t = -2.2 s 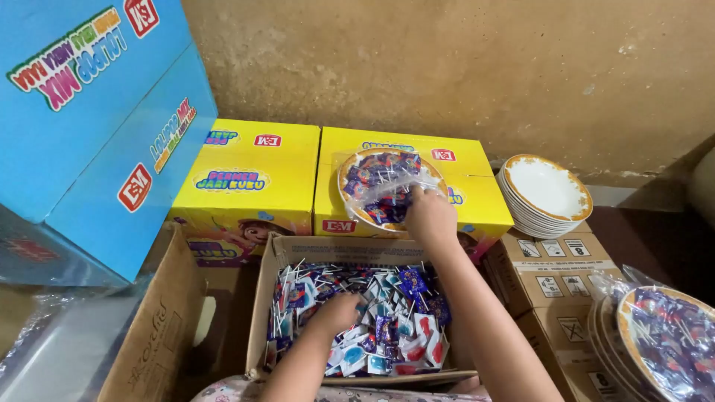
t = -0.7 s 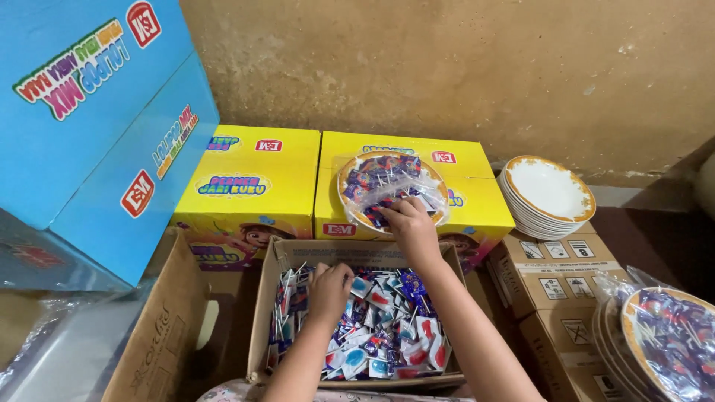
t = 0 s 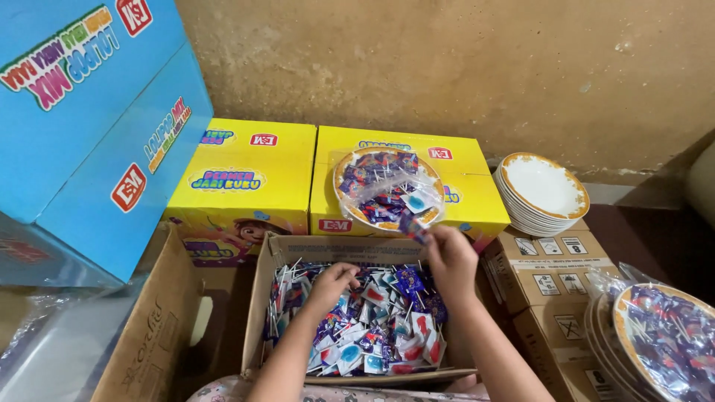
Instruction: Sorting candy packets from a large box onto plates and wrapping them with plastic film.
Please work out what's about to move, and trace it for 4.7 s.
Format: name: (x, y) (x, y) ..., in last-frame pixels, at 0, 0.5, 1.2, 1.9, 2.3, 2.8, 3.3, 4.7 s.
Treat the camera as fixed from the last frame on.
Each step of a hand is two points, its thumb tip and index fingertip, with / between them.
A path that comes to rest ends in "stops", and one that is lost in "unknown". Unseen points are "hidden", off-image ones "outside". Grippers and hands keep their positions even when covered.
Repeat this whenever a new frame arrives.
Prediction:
purple lollipop packet: (412, 229) (407, 200) hidden hidden hidden hidden hidden hidden
left hand: (354, 272)/(359, 271) (353, 278)/(358, 277) (352, 281)/(358, 281) (353, 285)/(357, 284) (351, 287)/(356, 286) (352, 290)/(355, 287) (346, 304)/(352, 299) (352, 278)/(353, 269)
right hand: (427, 235)/(427, 232) (411, 202)/(409, 198) (421, 214)/(423, 190) (418, 232)/(428, 219) (396, 242)/(399, 207) (365, 236)/(389, 203) (375, 301)/(364, 284) (386, 268)/(382, 267)

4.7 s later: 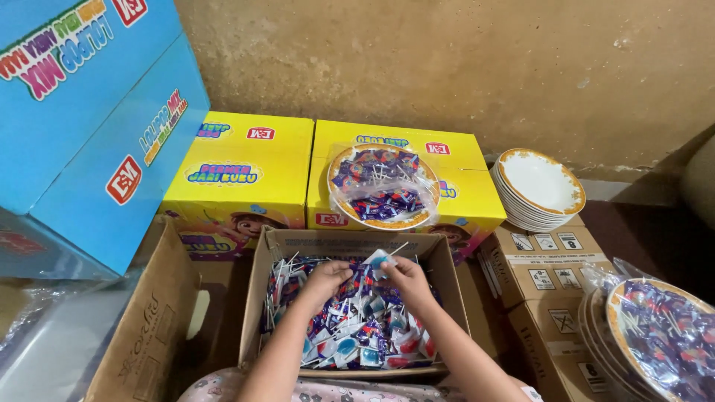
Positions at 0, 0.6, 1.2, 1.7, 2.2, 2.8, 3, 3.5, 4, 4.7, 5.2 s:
blue lollipop packet: (379, 261) (425, 208) hidden hidden hidden hidden hidden hidden hidden hidden hidden
purple lollipop packet: hidden hidden hidden (393, 272) (409, 211) hidden hidden hidden hidden hidden hidden
purple lollipop packet: hidden hidden hidden hidden hidden hidden (367, 288) (424, 217) (400, 196) hidden hidden
purple lollipop packet: hidden hidden hidden hidden hidden hidden (355, 281) (371, 227) (384, 198) hidden hidden
left hand: (349, 275)/(350, 266) (351, 273)/(352, 265) (353, 271)/(356, 263) (359, 274)/(363, 267) (352, 272)/(354, 265) (355, 271)/(357, 261) (361, 284)/(366, 272) (367, 230)/(380, 223) (383, 211)/(387, 206) (336, 327)/(339, 314) (329, 284)/(335, 282)
right hand: (383, 264)/(379, 263) (433, 220)/(428, 214) (402, 225)/(396, 222) (395, 272)/(396, 265) (410, 224)/(413, 222) (369, 286)/(355, 285) (379, 298)/(367, 287) (433, 228)/(432, 218) (403, 205)/(397, 196) (365, 315)/(362, 312) (381, 277)/(378, 272)

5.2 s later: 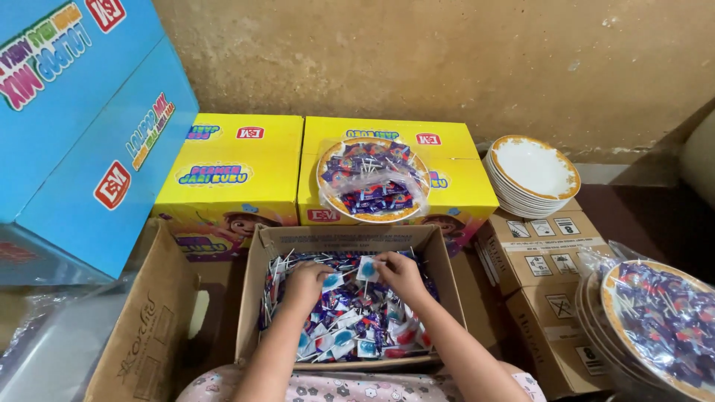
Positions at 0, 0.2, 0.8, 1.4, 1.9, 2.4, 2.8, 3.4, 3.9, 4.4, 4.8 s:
blue lollipop packet: (332, 280) (329, 263) (371, 214) (383, 207) (374, 201) hidden hidden hidden hidden hidden hidden
blue lollipop packet: (368, 269) (367, 263) (400, 210) (402, 197) (399, 194) hidden hidden hidden hidden hidden hidden
blue lollipop packet: hidden hidden hidden hidden hidden hidden (321, 268) (333, 256) (358, 206) hidden hidden
purple lollipop packet: hidden hidden hidden hidden hidden hidden (369, 269) (384, 203) (389, 205) hidden hidden
left hand: (326, 275)/(333, 273) (320, 261)/(327, 257) (363, 219)/(375, 209) (382, 218)/(390, 214) (348, 240)/(360, 229) (320, 310)/(322, 302) (322, 268)/(322, 269) (330, 265)/(329, 247) (352, 212)/(364, 205) (322, 197)/(316, 172) (326, 215)/(324, 210)
right hand: (377, 266)/(374, 261) (379, 263)/(376, 255) (409, 209)/(404, 207) (407, 206)/(402, 200) (408, 238)/(395, 240) (367, 310)/(360, 305) (374, 266)/(372, 261) (390, 212)/(380, 205) (396, 218)/(390, 209) (421, 208)/(437, 184) (406, 219)/(418, 219)

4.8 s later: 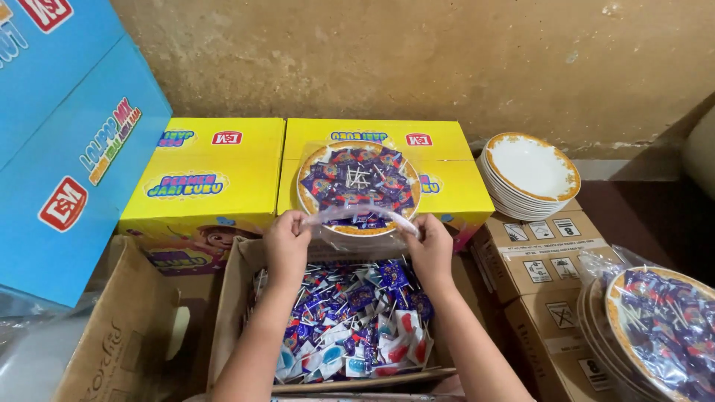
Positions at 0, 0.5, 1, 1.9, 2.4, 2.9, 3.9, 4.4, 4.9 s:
clear plastic bag: (357, 195) (355, 202) (357, 209) (356, 212) (356, 210) (357, 212) (353, 229) (353, 250) (357, 249)
left hand: (311, 229)/(308, 224) (307, 238)/(303, 231) (302, 253)/(308, 234) (312, 261)/(306, 254) (304, 263)/(299, 241) (308, 274)/(306, 268) (288, 312)/(289, 275) (293, 335)/(297, 311) (295, 332)/(302, 311)
right hand: (397, 232)/(409, 232) (418, 239)/(418, 231) (417, 246)/(418, 245) (420, 259)/(422, 249) (432, 242)/(437, 232) (423, 257)/(425, 253) (440, 290)/(442, 290) (449, 303)/(444, 296) (443, 308)/(443, 303)

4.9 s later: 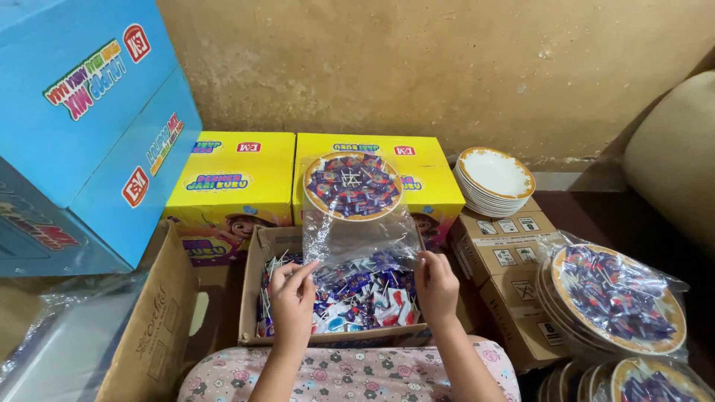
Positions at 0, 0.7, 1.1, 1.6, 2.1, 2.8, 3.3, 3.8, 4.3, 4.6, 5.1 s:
gold-rimmed plate of lollipops: (353, 186) (353, 186) (353, 186) (351, 191) (361, 203) (483, 266) (691, 399) outside outside (647, 388) (647, 388)
clear plastic bag: (357, 218) (356, 228) (358, 223) (353, 213) (362, 208) (481, 264) (691, 398) outside outside (648, 386) (648, 386)
left hand: (311, 281)/(317, 264) (304, 304)/(314, 291) (315, 226)/(304, 208) (318, 208)/(313, 210) (313, 202)/(326, 205) (424, 268)/(441, 255) (615, 364)/(616, 347) (621, 394)/(610, 368) (512, 323)/(511, 300) (410, 290)/(410, 272) (352, 281)/(352, 263)
right hand: (422, 261)/(422, 255) (424, 285)/(416, 283) (432, 215)/(423, 206) (388, 196)/(393, 205) (383, 240)/(392, 225) (517, 310)/(504, 287) outside outside outside (614, 352)/(638, 356) (426, 279)/(439, 258)

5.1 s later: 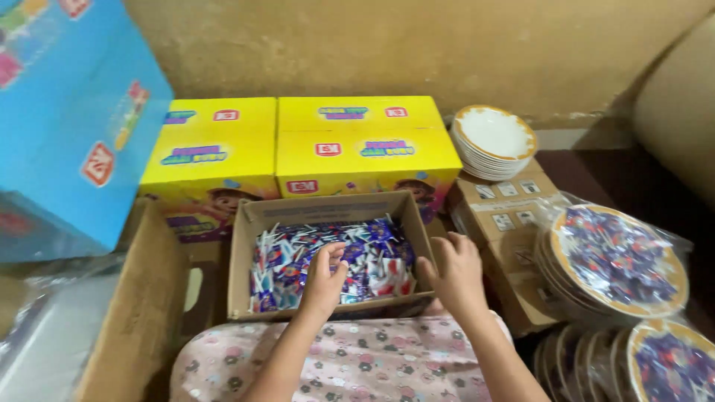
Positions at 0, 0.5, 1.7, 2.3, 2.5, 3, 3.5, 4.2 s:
empty white gold-rimmed plate: (495, 133) (495, 133) (371, 91) (378, 191) (346, 258) (352, 291) (334, 299) (334, 299)
left hand: (344, 266)/(343, 247) (254, 266)/(257, 249) (349, 124)/(314, 121) (329, 210)/(321, 191) (296, 285)/(292, 263) (322, 305)/(311, 292) (230, 315)/(216, 290) (135, 378)/(141, 386)
right hand: (420, 261)/(433, 239) (338, 270)/(337, 252) (395, 128)/(424, 121) (422, 203)/(433, 185) (391, 255)/(389, 241) (384, 287)/(388, 283) (291, 287)/(286, 275) (143, 359)/(128, 344)

